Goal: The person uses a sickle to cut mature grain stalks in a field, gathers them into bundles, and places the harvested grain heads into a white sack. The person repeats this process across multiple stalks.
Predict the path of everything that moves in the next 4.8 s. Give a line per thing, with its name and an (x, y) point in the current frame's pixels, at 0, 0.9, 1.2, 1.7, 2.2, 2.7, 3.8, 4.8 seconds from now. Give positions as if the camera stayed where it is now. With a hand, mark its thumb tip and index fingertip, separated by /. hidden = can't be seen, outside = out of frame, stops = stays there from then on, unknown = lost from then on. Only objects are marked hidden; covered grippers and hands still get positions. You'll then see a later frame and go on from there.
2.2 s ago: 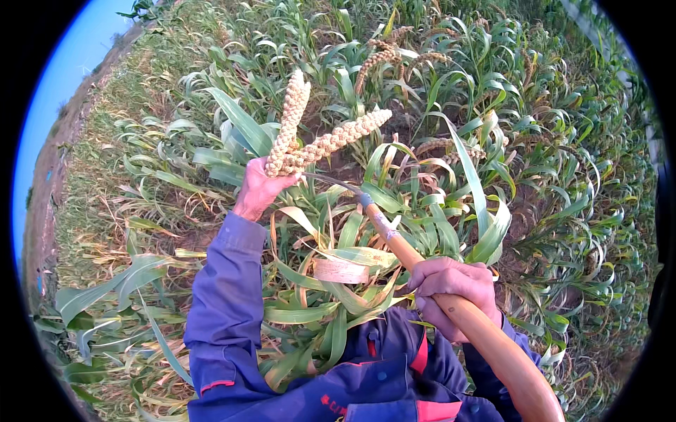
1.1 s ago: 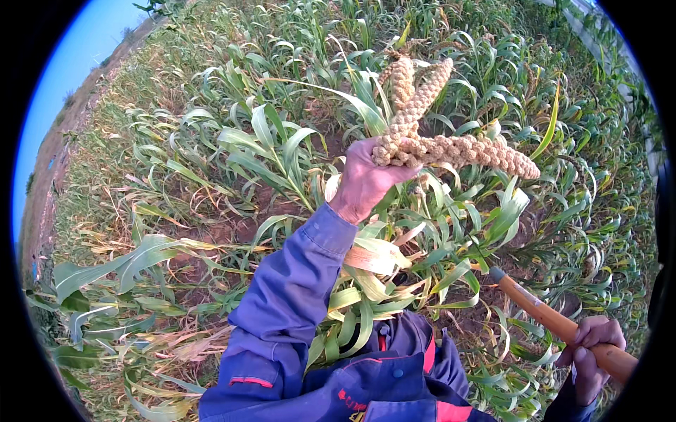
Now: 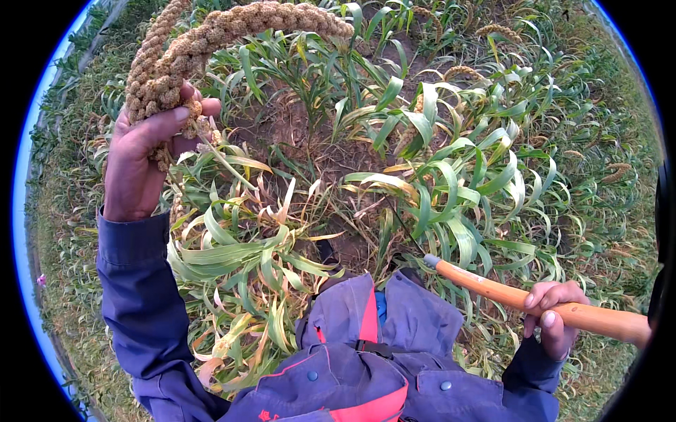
sickle with a long wooden handle: (507, 295) (549, 311) (553, 316) (550, 311) (557, 203) (515, 158) (501, 150) (457, 182)
bunch of millet heads: (174, 63) (317, 179) (330, 175) (336, 138) (374, 111) (395, 131) (368, 160) (281, 192)
left hand: (176, 110)/(185, 86) (323, 209)/(317, 196) (332, 203)/(338, 191) (354, 157)/(354, 142) (380, 135)/(383, 126) (401, 150)/(408, 143) (366, 192)/(372, 178) (277, 217)/(295, 195)
right hand: (552, 316)/(549, 303) (574, 327)/(570, 320) (575, 333)/(571, 328) (580, 342)/(580, 337) (606, 235)/(604, 236) (514, 148)/(516, 151) (508, 148)/(512, 148) (459, 192)/(462, 188)

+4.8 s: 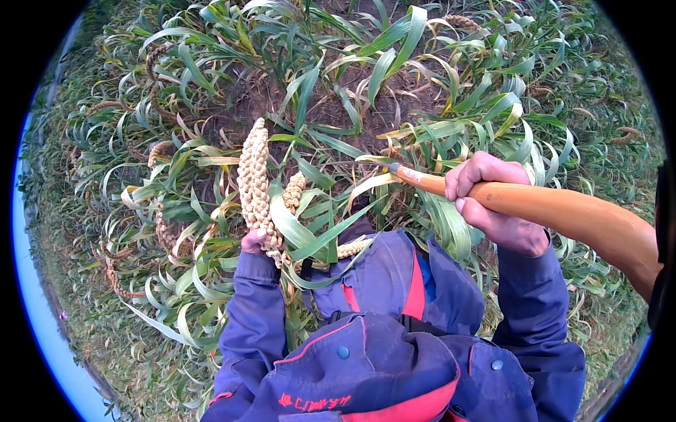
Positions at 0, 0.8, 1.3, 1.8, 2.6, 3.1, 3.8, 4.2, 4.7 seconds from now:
sickle with a long wooden handle: (463, 190) (429, 224) (523, 250) (535, 261) (527, 361) (479, 402) (396, 421) (390, 388) (344, 366)
bunch of millet heads: (259, 195) (328, 204) (344, 211) (236, 223) (553, 250) (576, 314) (585, 369) (579, 403) (543, 391)
left hand: (259, 227)/(276, 192) (328, 250)/(338, 216) (341, 271)/(347, 224) (258, 298)/(273, 251) (496, 302)/(518, 297) (535, 355)/(547, 341) (575, 377)/(580, 364) (580, 407)/(582, 404) (539, 392)/(541, 386)
right hand: (466, 203)/(470, 199) (475, 242)/(485, 231) (558, 275)/(570, 259) (556, 265)/(550, 249) (518, 323)/(526, 302) (488, 389)/(482, 388) (404, 414)/(403, 414) (396, 380)/(393, 381) (355, 359)/(353, 359)

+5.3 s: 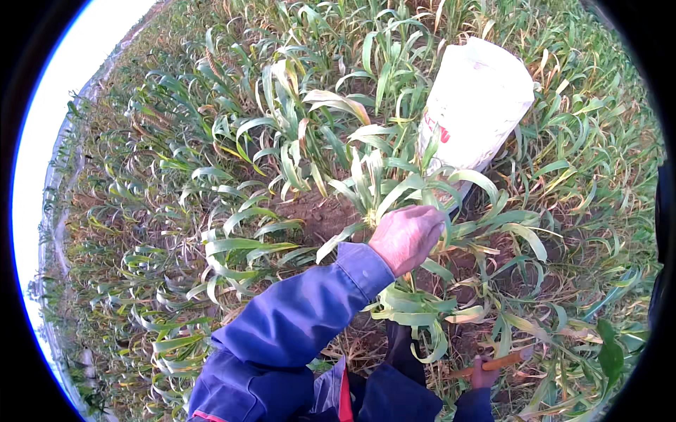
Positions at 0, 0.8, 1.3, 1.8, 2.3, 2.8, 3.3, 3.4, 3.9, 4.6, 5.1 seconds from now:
sickle with a long wooden handle: (488, 365) (275, 364) (199, 362) (222, 380) (218, 378) (211, 370) (220, 369) (223, 369) (220, 367) (202, 355) (186, 354)
left hand: (435, 233)/(438, 222) outside outside (212, 392)/(205, 390) (234, 412)/(229, 409) (252, 381)/(255, 381) (264, 357)/(259, 350) (257, 355)/(254, 348) (228, 348)/(232, 342) (217, 361)/(222, 356) (217, 357)/(223, 353)
right hand: (475, 360)/(476, 362) (282, 373)/(288, 373) (143, 350)/(160, 348) (214, 376)/(223, 374) (203, 372)/(212, 373) (199, 366)/(205, 364) (210, 367)/(217, 364) (212, 366)/(221, 362) (212, 365)/(221, 361) (202, 358)/(205, 357) (187, 359)/(187, 355)

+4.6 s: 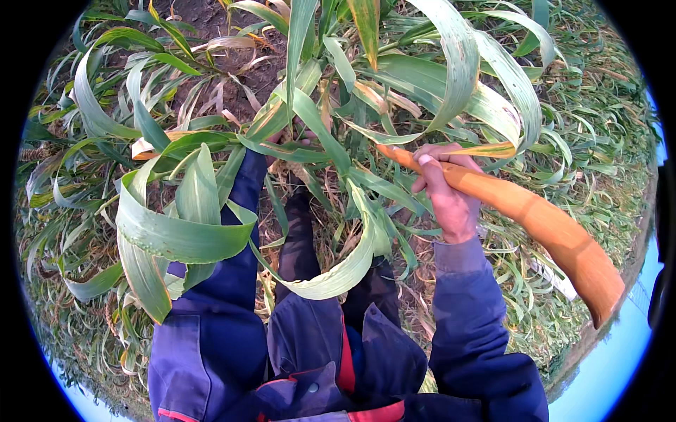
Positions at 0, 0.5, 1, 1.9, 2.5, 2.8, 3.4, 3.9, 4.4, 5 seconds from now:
sickle with a long wooden handle: (456, 175) (467, 147) (479, 191) (539, 310) (536, 320) (546, 368) outside outside (107, 277) (100, 161)
bunch of millet heads: hidden (302, 178) (309, 193) (381, 218) outside outside (176, 419) (173, 395) (170, 369) (124, 180)
left hand: (290, 112)/(304, 114) (305, 111)/(318, 117) (314, 127)/(326, 135) (374, 191)/(369, 170) outside/(273, 387) outside/(213, 421) (195, 388)/(184, 370) (190, 365)/(182, 354) (187, 340)/(183, 328) (156, 165)/(155, 161)
right hand: (425, 159)/(423, 160) (412, 124)/(412, 115) (474, 178)/(471, 181) (559, 317)/(552, 312) (545, 322)/(549, 316) (585, 409)/(592, 392) unknown

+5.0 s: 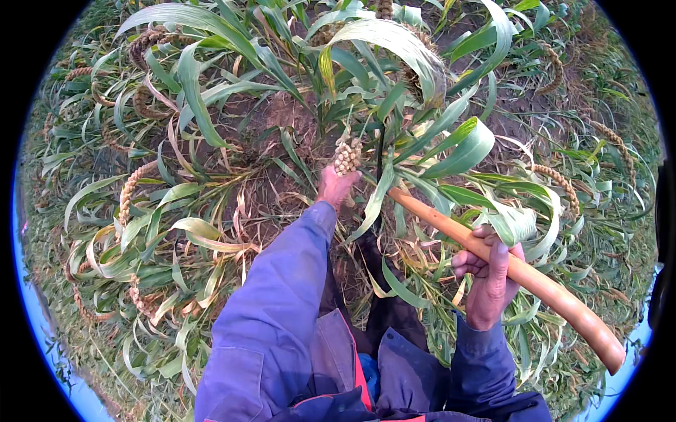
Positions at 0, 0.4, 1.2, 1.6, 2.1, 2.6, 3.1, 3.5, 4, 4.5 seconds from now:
sickle with a long wooden handle: (473, 243) (436, 230) (410, 234) (422, 270) (313, 342) (174, 383) (157, 357) (103, 391) outside outside
bunch of millet heads: (346, 158) (362, 136) (294, 179) (329, 201) (165, 339) (168, 286) (173, 286) (189, 306) (239, 299) (194, 339)
left hand: (358, 174)/(351, 161) (372, 150)/(364, 133) (300, 179)/(303, 172) (329, 217)/(331, 201) (176, 340)/(168, 319) (171, 301)/(162, 283) (173, 302)/(169, 288) (193, 325)/(186, 314) (245, 315)/(239, 306) (208, 351)/(196, 326)
right hand: (504, 243)/(488, 236) (484, 245)/(468, 242) (388, 234)/(390, 226) (439, 296)/(449, 280) (320, 353)/(335, 321) (173, 392)/(185, 388) (152, 354)/(161, 356) (96, 393)/(102, 397) unknown

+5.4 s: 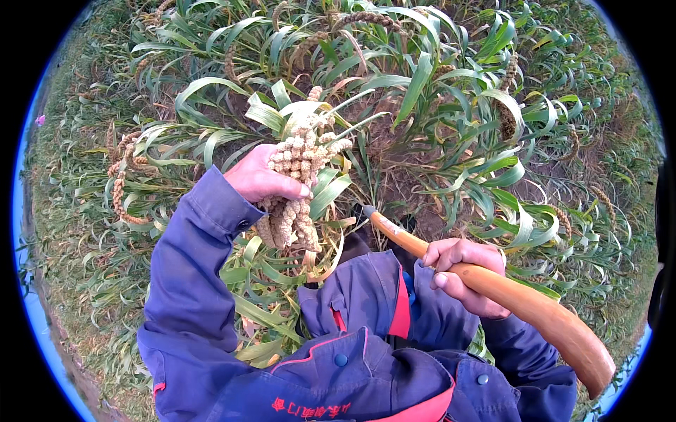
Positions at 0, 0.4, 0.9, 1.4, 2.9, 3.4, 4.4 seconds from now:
sickle with a long wooden handle: (454, 266) (416, 286) (423, 303) (414, 298) (416, 300) (471, 311) (546, 331)
bunch of millet heads: (296, 185) (301, 172) (337, 214) (336, 212) (341, 204) (340, 198) (357, 221)
left hand: (300, 191)/(314, 166) (311, 172)/(317, 163) (339, 218)/(355, 213) (332, 216)/(351, 210) (328, 191)/(343, 194) (323, 186)/(341, 182) (323, 238)/(346, 221)
right hand: (440, 279)/(446, 275) (424, 322)/(434, 320) (437, 355)/(439, 338) (429, 352)/(427, 331) (421, 344)/(415, 316) (494, 367)/(503, 365) (536, 383)/(549, 373)

